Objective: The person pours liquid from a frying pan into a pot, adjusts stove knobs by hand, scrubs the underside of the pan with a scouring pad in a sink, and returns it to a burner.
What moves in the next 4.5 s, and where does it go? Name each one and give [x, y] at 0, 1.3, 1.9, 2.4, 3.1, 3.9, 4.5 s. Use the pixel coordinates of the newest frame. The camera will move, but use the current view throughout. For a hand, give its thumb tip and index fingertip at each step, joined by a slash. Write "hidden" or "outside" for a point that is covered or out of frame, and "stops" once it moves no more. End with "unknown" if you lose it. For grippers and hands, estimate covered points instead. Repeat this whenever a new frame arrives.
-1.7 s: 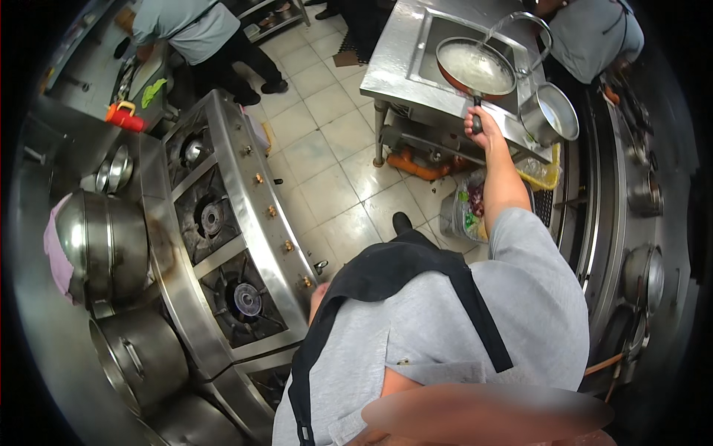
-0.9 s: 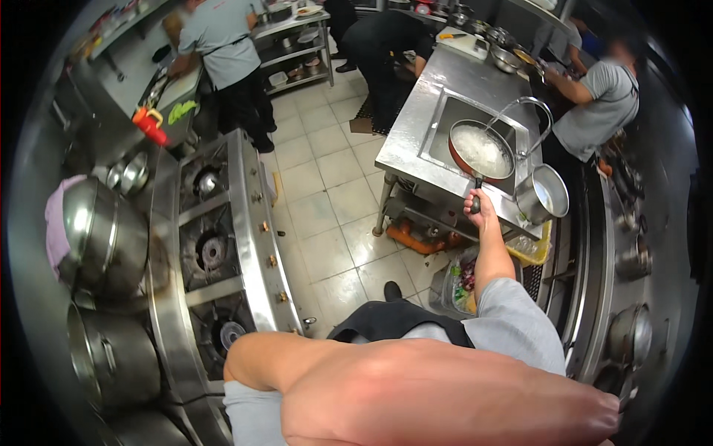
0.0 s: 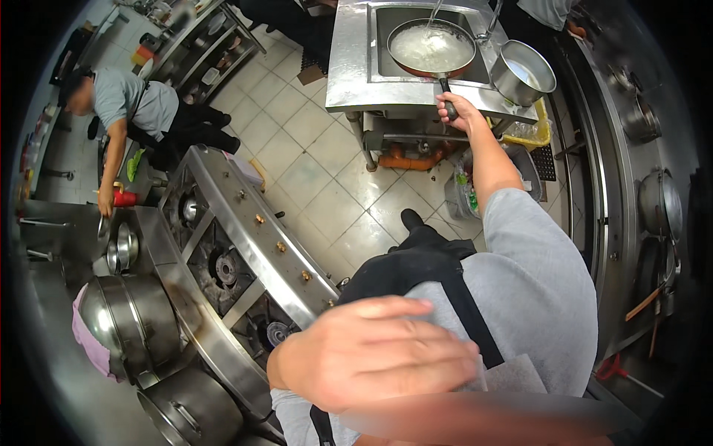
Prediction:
curved chrome faucet spout: [494, 13] [494, 13] [494, 13] outside outside stops
left hand: [432, 382]/[455, 356] [423, 129]/[411, 127] [425, 125]/[422, 127] [420, 126]/[418, 125] [417, 126]/[413, 126] [424, 126]/[419, 129] [429, 123]/[426, 124]
right hand: [438, 94]/[439, 98] [413, 110]/[409, 114] [465, 30]/[469, 26] outside [473, 70]/[476, 74] [441, 92]/[442, 108] [410, 101]/[401, 113]

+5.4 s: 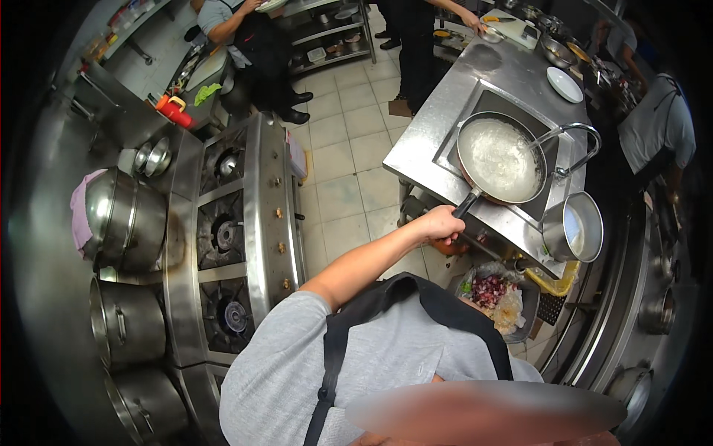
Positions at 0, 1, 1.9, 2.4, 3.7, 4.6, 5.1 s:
right hand: [441, 305]/[445, 305] [459, 298]/[464, 300] [453, 300]/[459, 301] [455, 293]/[458, 295] [536, 179]/[523, 177] [541, 177]/[523, 171] [542, 176]/[522, 169]

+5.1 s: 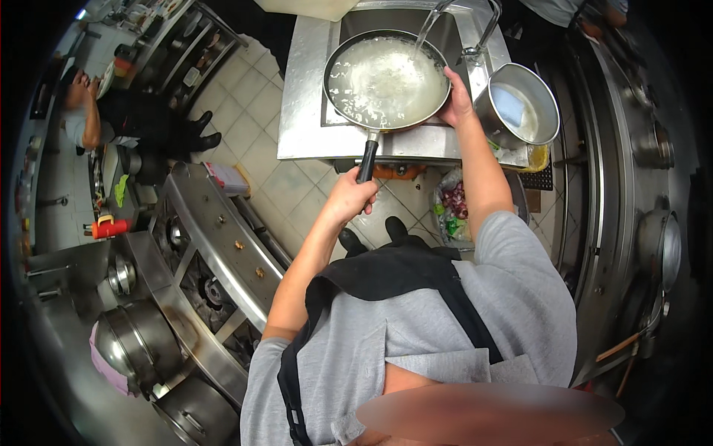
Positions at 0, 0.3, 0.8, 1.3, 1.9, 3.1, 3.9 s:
orange frying pan with black handle: [388, 80] [386, 81] [386, 80] [388, 80] [366, 85] [243, 355] outside
left hand: [376, 185]/[373, 185] [375, 188]/[370, 186] [376, 189]/[372, 187] [373, 188]/[370, 184] [356, 211]/[352, 209] [326, 419]/[323, 415] outside
right hand: [448, 67]/[422, 71] [447, 68]/[423, 71] [446, 66]/[422, 70] [449, 73]/[428, 72] [443, 72]/[418, 68] [266, 273]/[249, 283] [200, 412]/[208, 418]

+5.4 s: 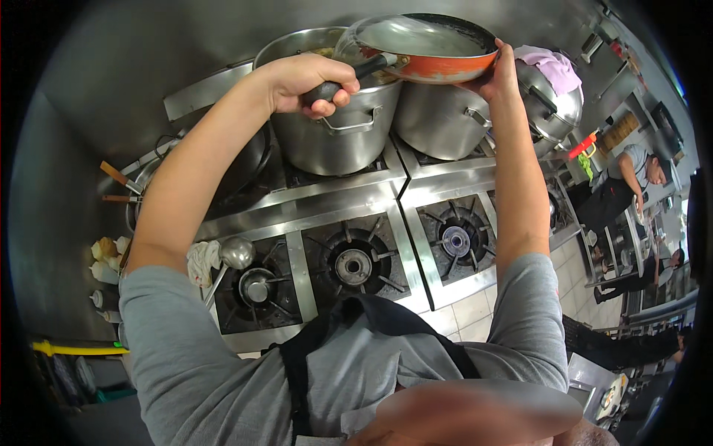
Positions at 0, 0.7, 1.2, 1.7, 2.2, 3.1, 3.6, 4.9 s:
orange frying pan with black handle: [424, 49] [415, 41] [419, 25] [374, 15] outside [507, 258] [471, 242] [472, 230]
left hand: [356, 85]/[348, 90] [360, 98]/[353, 103] [369, 104]/[371, 109] [332, 109]/[346, 110] [315, 119]/[332, 125] [463, 317]/[461, 311] [451, 292]/[445, 291] [434, 308]/[428, 311]
right hand: [494, 40]/[469, 41] [478, 15]/[461, 27] outside/[461, 4] outside [480, 29]/[476, 33] [504, 382]/[501, 388] [463, 410]/[461, 411] [454, 435]/[448, 440]

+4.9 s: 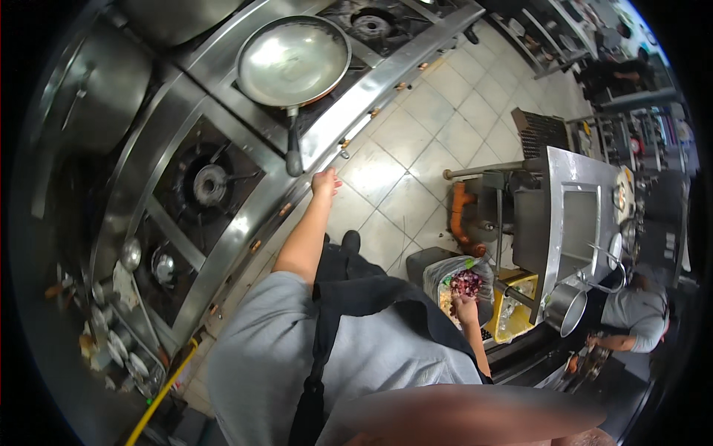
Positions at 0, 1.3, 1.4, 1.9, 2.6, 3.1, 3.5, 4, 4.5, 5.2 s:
left hand: [334, 167]/[333, 173] [346, 142]/[349, 151] [351, 152]/[352, 162] [309, 271]/[303, 271] [308, 344]/[307, 342] [293, 376]/[293, 373] [286, 378]/[286, 374] [275, 374]/[275, 371] [262, 396]/[266, 393] [246, 331]/[247, 332]
right hand: [454, 295]/[451, 302] [448, 324]/[446, 332] [447, 323]/[446, 329] [440, 282]/[443, 288] [381, 272]/[388, 268] [293, 305]/[293, 295] [205, 318]/[203, 309] [176, 306]/[172, 298] [174, 297]/[174, 291] [167, 310]/[170, 300]

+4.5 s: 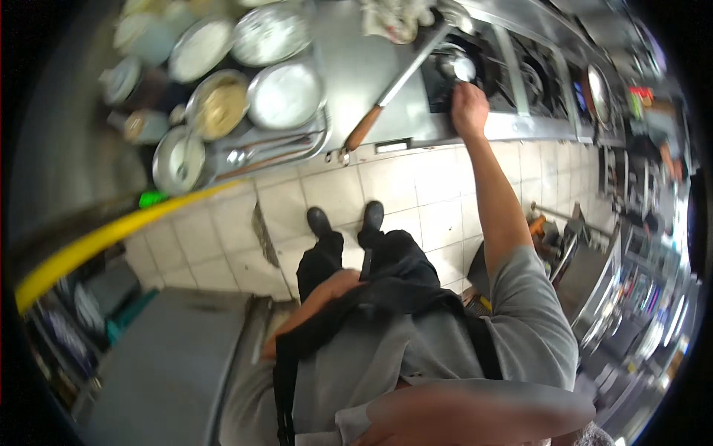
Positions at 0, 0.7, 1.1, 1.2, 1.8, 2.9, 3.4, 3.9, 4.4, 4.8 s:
left hand: [372, 286]/[362, 285] [354, 198]/[348, 199] [345, 176]/[339, 174] [342, 176]/[336, 174] [269, 138]/[254, 128] [243, 91]/[231, 85] [274, 134]/[265, 129] [297, 137]/[292, 134] [305, 104]/[300, 95] [305, 100]/[299, 93]
right hand: [455, 89]/[457, 85] [453, 88]/[456, 86] [463, 79]/[469, 77] [471, 77]/[477, 66] [500, 62]/[505, 51] [500, 64]/[504, 53] [517, 58]/[519, 47] [528, 53]/[531, 44] [482, 74]/[489, 64] [455, 87]/[458, 81]

